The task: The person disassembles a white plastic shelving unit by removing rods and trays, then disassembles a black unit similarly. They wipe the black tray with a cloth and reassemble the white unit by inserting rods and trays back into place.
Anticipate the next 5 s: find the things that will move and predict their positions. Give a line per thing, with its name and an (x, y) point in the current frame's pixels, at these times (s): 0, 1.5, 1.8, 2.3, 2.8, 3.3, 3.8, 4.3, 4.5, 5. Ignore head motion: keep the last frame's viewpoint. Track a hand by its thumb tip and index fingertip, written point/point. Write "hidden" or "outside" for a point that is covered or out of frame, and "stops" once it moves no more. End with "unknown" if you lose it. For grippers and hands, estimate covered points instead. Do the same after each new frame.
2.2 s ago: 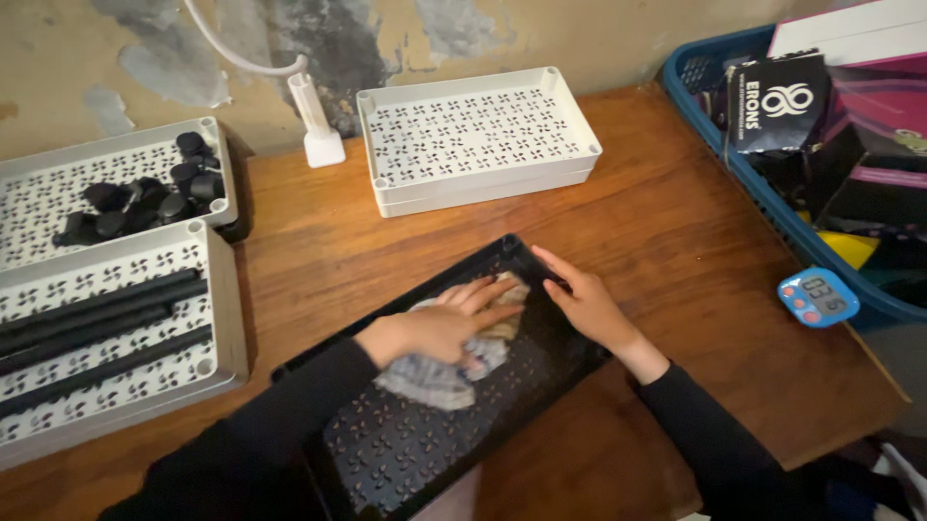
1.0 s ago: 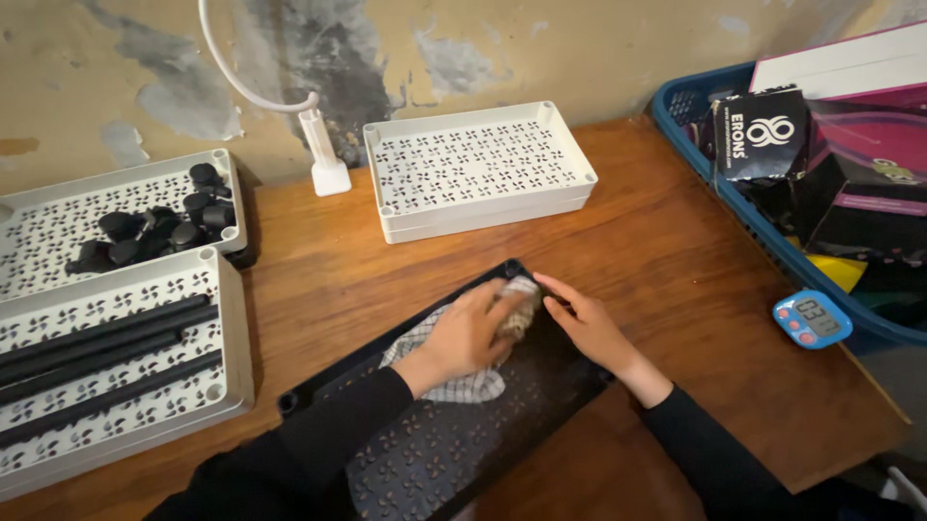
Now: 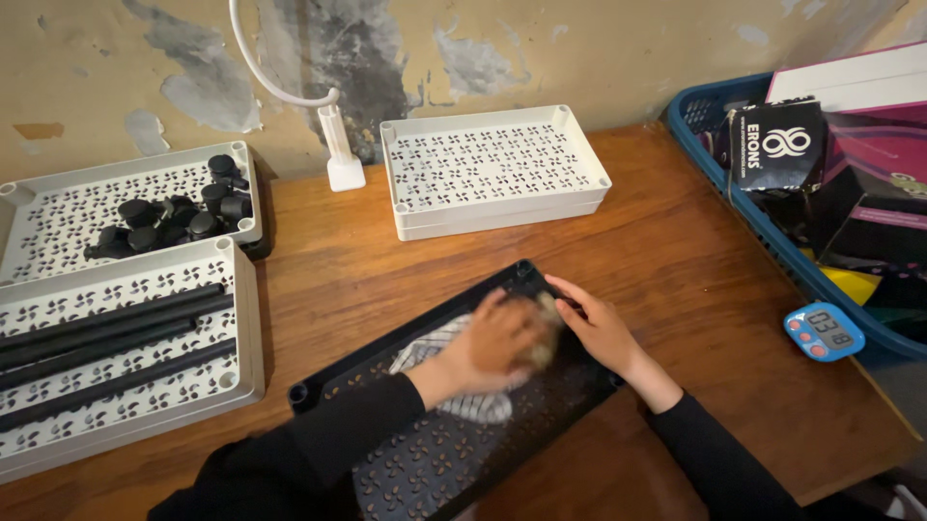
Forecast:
black perforated plastic tray: (455, 397) (453, 395) (457, 397) (458, 397) (452, 396) (451, 398) (452, 383) (450, 372) (445, 372) (457, 375)
checkered cloth: (478, 362) (484, 368) (508, 396) (501, 392) (495, 375) (499, 389) (492, 308) (512, 300) (507, 295) (508, 308)
left hand: (530, 370)/(547, 327) (544, 372)/(546, 325) (555, 423)/(589, 390) (509, 432)/(568, 382) (531, 385)/(551, 344) (528, 399)/(560, 365) (513, 317)/(544, 245) (529, 270)/(537, 246) (516, 265)/(520, 236) (526, 277)/(532, 256)
right hand: (557, 305)/(549, 278) (556, 296)/(548, 275) (558, 292)/(547, 274) (560, 297)/(551, 276) (555, 297)/(547, 276) (560, 294)/(549, 277) (557, 309)/(560, 254) (565, 305)/(570, 250) (562, 305)/(569, 250) (567, 307)/(560, 262)

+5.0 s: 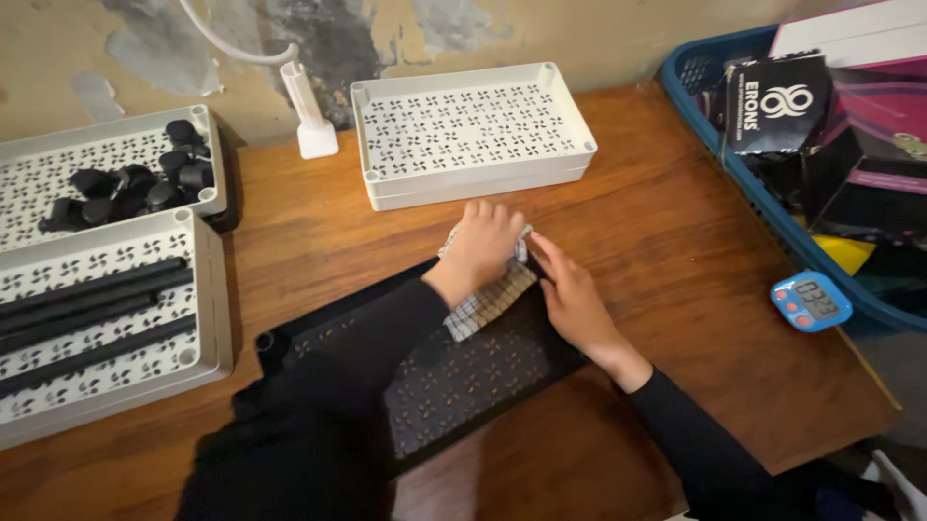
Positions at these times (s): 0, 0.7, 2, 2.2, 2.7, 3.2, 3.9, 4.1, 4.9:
black perforated plastic tray: (427, 352) (429, 368) (426, 340) (426, 341) (423, 354) (425, 354) (424, 351) (437, 348) (468, 400)
checkered cloth: (485, 281) (340, 367) (491, 279) (469, 289) (316, 356) (390, 328) (420, 310) (326, 358) (450, 282)
left hand: (503, 247)/(510, 225) (330, 330)/(344, 292) (493, 240)/(499, 228) (469, 243)/(476, 231) (312, 319)/(336, 278) (394, 287)/(404, 261) (422, 267)/(431, 252) (333, 308)/(348, 281) (465, 277)/(483, 263)
right hand: (542, 279)/(534, 233) (538, 282)/(526, 248) (550, 282)/(529, 237) (551, 283)/(531, 239) (543, 288)/(522, 243) (543, 285)/(521, 236) (551, 292)/(520, 239) (550, 290)/(522, 240) (507, 283)/(519, 273)

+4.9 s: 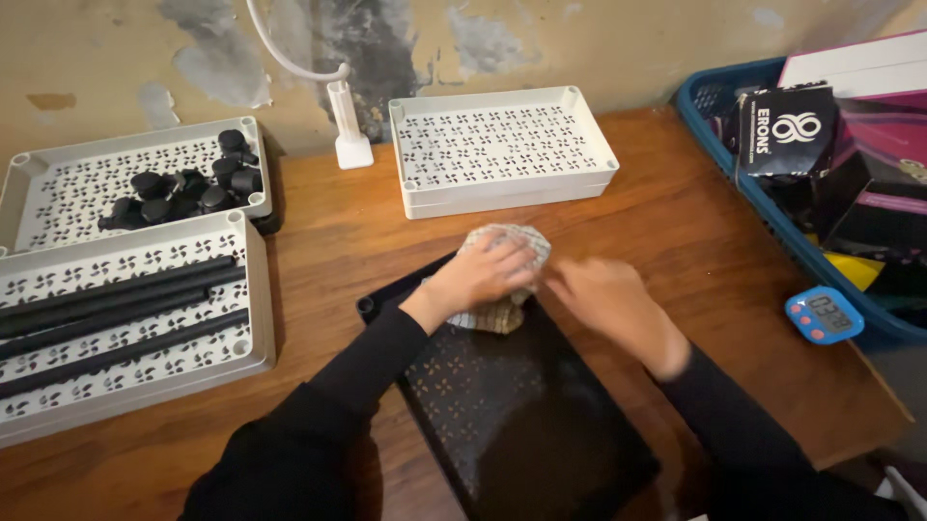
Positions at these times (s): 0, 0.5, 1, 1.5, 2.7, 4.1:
checkered cloth: (497, 279) (480, 279) (465, 289) (474, 279) (461, 294) (462, 300)
left hand: (511, 275)/(529, 263) (502, 252)/(504, 239) (477, 249)/(474, 244) (502, 245)/(509, 227) (454, 264)/(458, 237) (458, 255)/(458, 248)
right hand: (552, 283)/(563, 274) (523, 281)/(517, 254) (514, 271)/(513, 249) (528, 279)/(520, 247) (522, 276)/(515, 245) (541, 281)/(509, 228)

